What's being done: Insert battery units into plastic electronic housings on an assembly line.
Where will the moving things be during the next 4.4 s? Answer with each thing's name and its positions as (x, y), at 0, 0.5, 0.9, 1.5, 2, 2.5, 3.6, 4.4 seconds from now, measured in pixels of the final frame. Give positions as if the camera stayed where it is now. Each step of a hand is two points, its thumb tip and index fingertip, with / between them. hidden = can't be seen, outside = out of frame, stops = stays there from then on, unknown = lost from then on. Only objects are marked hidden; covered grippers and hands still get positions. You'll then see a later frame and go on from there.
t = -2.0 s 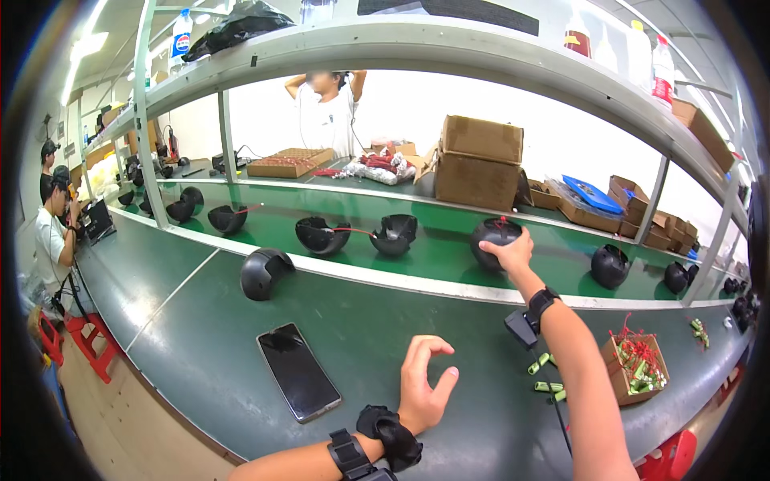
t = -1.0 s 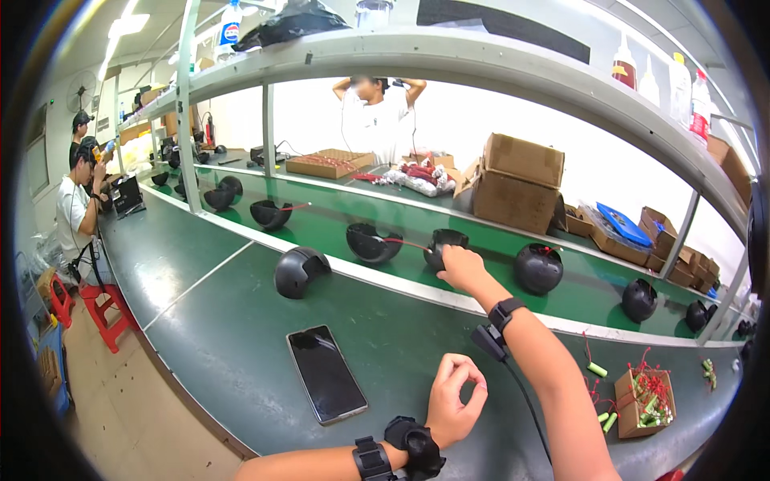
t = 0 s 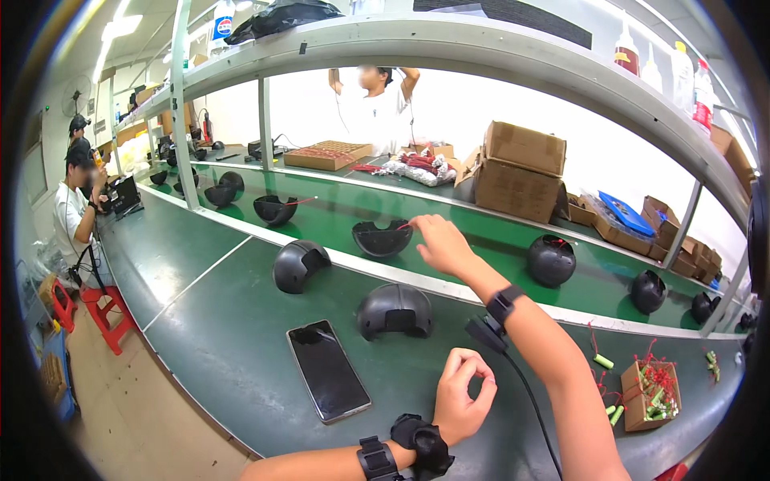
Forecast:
black half shell with speaker wire: (381, 239) (401, 242) (474, 287) (526, 405) (529, 412) (538, 419) (505, 439) (511, 454)
green battery with red lead: (574, 402) (574, 402) (574, 402) (574, 402) (574, 402) (574, 402) (570, 398) (541, 444)
left hand: (492, 379)/(490, 378) (490, 379)/(487, 378) (484, 373)/(485, 370) (511, 427)/(514, 404) (508, 453)/(522, 425) (525, 448)/(532, 433) (515, 420)/(501, 445) (558, 452)/(525, 473)
right hand: (419, 247)/(416, 228) (414, 247)/(421, 248) (493, 273)/(483, 279) (531, 425)/(515, 421) (538, 428)/(548, 421) (557, 428)/(549, 427) (579, 400)/(572, 397) (546, 433)/(534, 439)

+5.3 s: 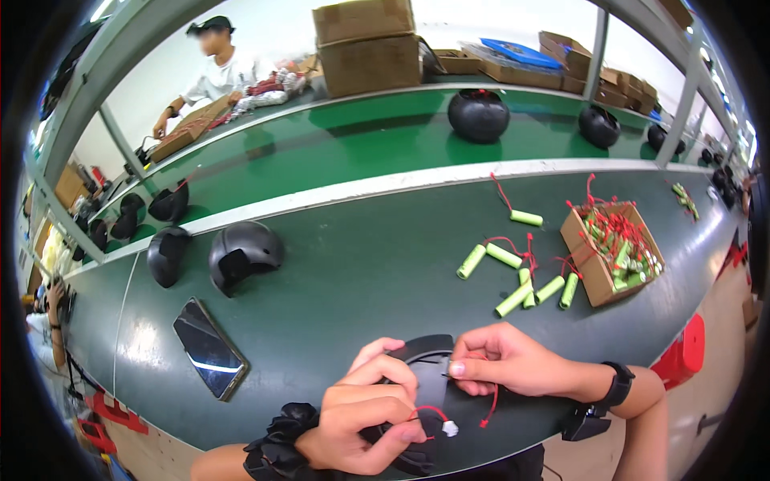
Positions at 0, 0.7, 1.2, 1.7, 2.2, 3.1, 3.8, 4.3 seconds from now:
black half shell with speaker wire: (415, 394) (414, 402) (408, 384) (423, 398) (418, 393) (416, 398) (432, 399) (425, 398)
green battery with red lead: (449, 369) (448, 378) (442, 355) hidden hidden hidden hidden hidden
left hand: (423, 417)/(407, 434) (424, 423)/(389, 446) (402, 395)/(400, 419) (431, 415)/(421, 423) (424, 411)/(413, 412) (419, 415)/(409, 421) (434, 418)/(438, 414) (427, 399)/(431, 403)
right hand: (449, 368)/(453, 383) (449, 386)/(426, 337) (494, 382)/(482, 368) (464, 418)/(453, 412) (450, 350)/(419, 328) (447, 376)/(420, 332) (456, 379)/(430, 339) (424, 362)/(413, 328)

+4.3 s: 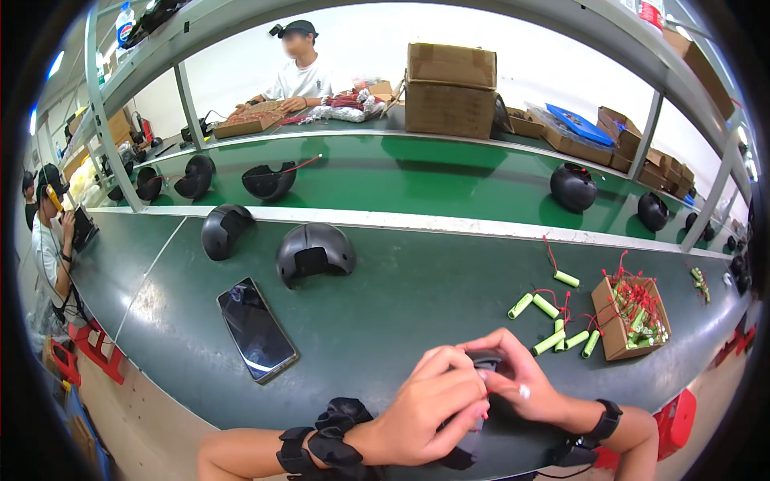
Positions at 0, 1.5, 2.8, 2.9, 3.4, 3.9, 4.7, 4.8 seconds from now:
plain black half shell: (315, 253) (481, 368) (480, 379) stops
black half shell with speaker wire: (472, 406) (436, 356) (436, 360) (438, 360) (437, 360) (436, 359) (441, 356) (441, 355)
left hand: (480, 404)/(481, 409) (431, 349)/(432, 368) (431, 361)/(424, 378) (431, 361)/(424, 378) (433, 362)/(422, 382) (432, 361)/(419, 382) (427, 366)/(442, 358) (427, 366)/(438, 358)
right hand: (472, 378)/(467, 348) (486, 353)/(482, 295) (487, 367)/(479, 312) (488, 365)/(480, 310) stops

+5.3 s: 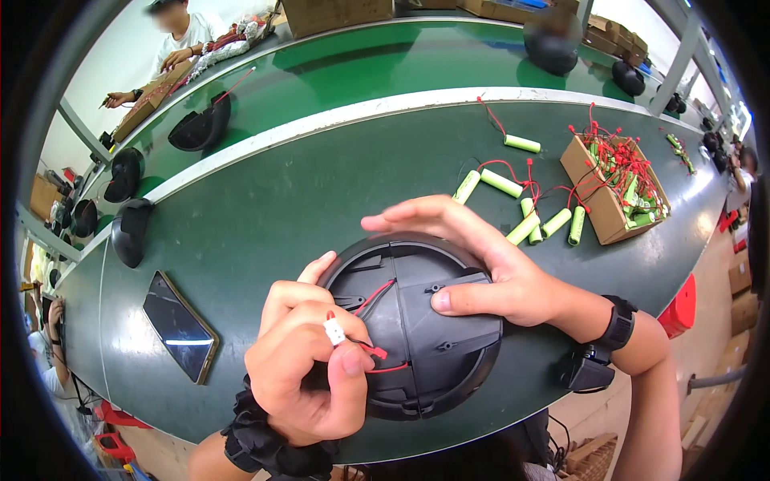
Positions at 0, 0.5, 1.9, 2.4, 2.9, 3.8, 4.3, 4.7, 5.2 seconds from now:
plain black half shell: (451, 322) (450, 320) (465, 282) (467, 274) (470, 258) (369, 335) (340, 343) (339, 327) (386, 344)
black half shell with speaker wire: (368, 326) (368, 324) (381, 279) (378, 270) (388, 256) (325, 268) (320, 274) (323, 253) (354, 270)
left hand: (360, 334)/(352, 358) (353, 333)/(348, 361) (428, 374)/(343, 199) (429, 352)/(340, 190) (434, 349)/(317, 196) (372, 370)/(331, 200) (395, 374)/(345, 202) (400, 379)/(348, 200) (398, 393)/(362, 205)
right hand: (435, 302)/(399, 212) (438, 303)/(382, 229) (473, 237)/(409, 179) (471, 221)/(410, 172) (478, 212)/(427, 177) (436, 300)/(421, 259) (380, 349)/(325, 269) (390, 338)/(332, 276) (458, 392)/(353, 192)

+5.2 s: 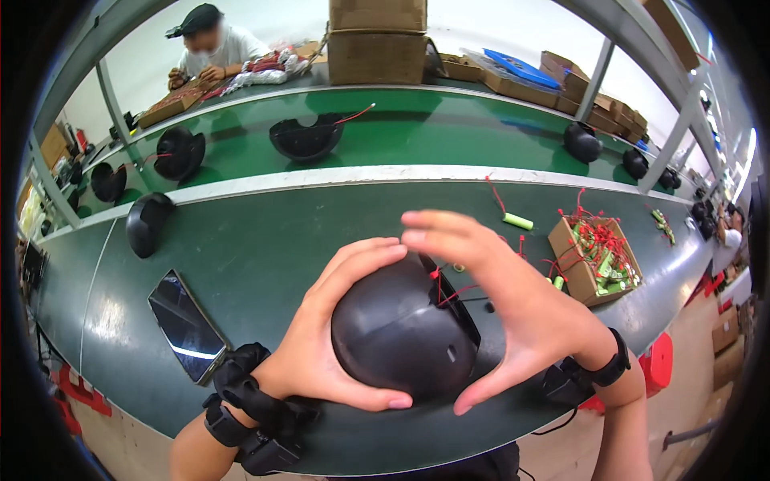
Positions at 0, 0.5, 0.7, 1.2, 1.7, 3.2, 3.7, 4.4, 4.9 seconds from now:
plain black half shell: (415, 350) (422, 363) (422, 369) (441, 307) (468, 225) (508, 131) stops
black half shell with speaker wire: (385, 301) (401, 314) (400, 317) (380, 311) (406, 226) (480, 126) stops
black half shell with speaker wire: (306, 138) (306, 138) (306, 138) (306, 138) (306, 138) (374, 139) (376, 306) (384, 312) (369, 336)
left hand: (407, 398)/(405, 253) (417, 411)/(419, 253) (416, 411)/(422, 253) (376, 376)/(379, 230) (380, 329)/(347, 222) (370, 291)/(362, 257) (381, 343)/(378, 307) (399, 376)/(421, 346) (381, 357)/(376, 358)
right hand: (454, 401)/(411, 244) (454, 404)/(408, 336) (456, 407)/(411, 336) (502, 361)/(480, 205) (449, 296)/(469, 165) (384, 143)/(386, 148) (406, 320)/(400, 327) (439, 311)/(435, 289) (471, 250)/(456, 234)

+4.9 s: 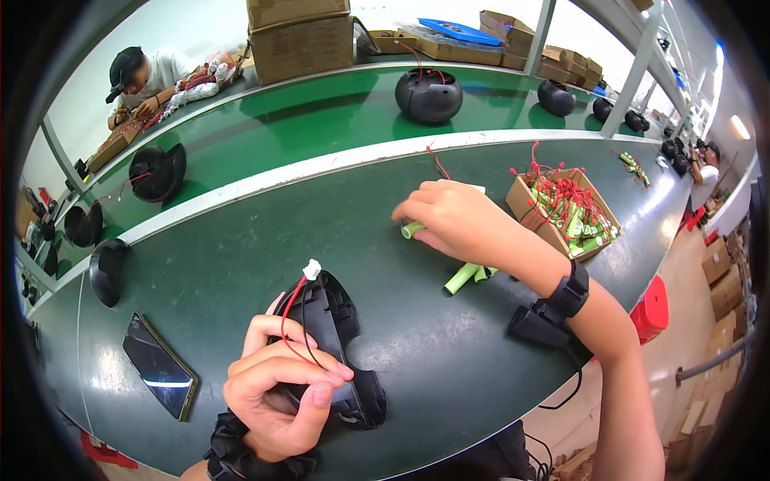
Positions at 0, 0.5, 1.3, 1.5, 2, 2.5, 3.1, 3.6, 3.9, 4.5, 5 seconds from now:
black half shell with speaker wire: (328, 351) (341, 375) (341, 374) (342, 374) (335, 369) (346, 376) (341, 372) (347, 373) (347, 374) (343, 377) (339, 383)
green battery with red lead: (415, 227) (395, 295) (397, 333) (398, 321) (399, 300) (386, 301) (377, 324) (376, 329) (375, 327) (383, 329) (379, 337)
left hand: (335, 380)/(332, 380) (298, 371)/(303, 393) (291, 362)/(293, 390) (292, 361)/(293, 389) (277, 345)/(284, 378) (310, 384)/(304, 398) (376, 426)/(334, 425) (388, 428)/(355, 433) (387, 423)/(360, 431) (367, 419)/(347, 424) (371, 431)/(343, 433)
right hand: (424, 233)/(403, 219) (417, 298)/(401, 267) (402, 327)/(387, 306) (419, 304)/(388, 289) (436, 291)/(393, 269) (414, 301)/(392, 284) (404, 319)/(406, 316) (387, 321)/(394, 331) (386, 331)/(400, 329) (393, 333)/(395, 330) (385, 343)/(393, 334)

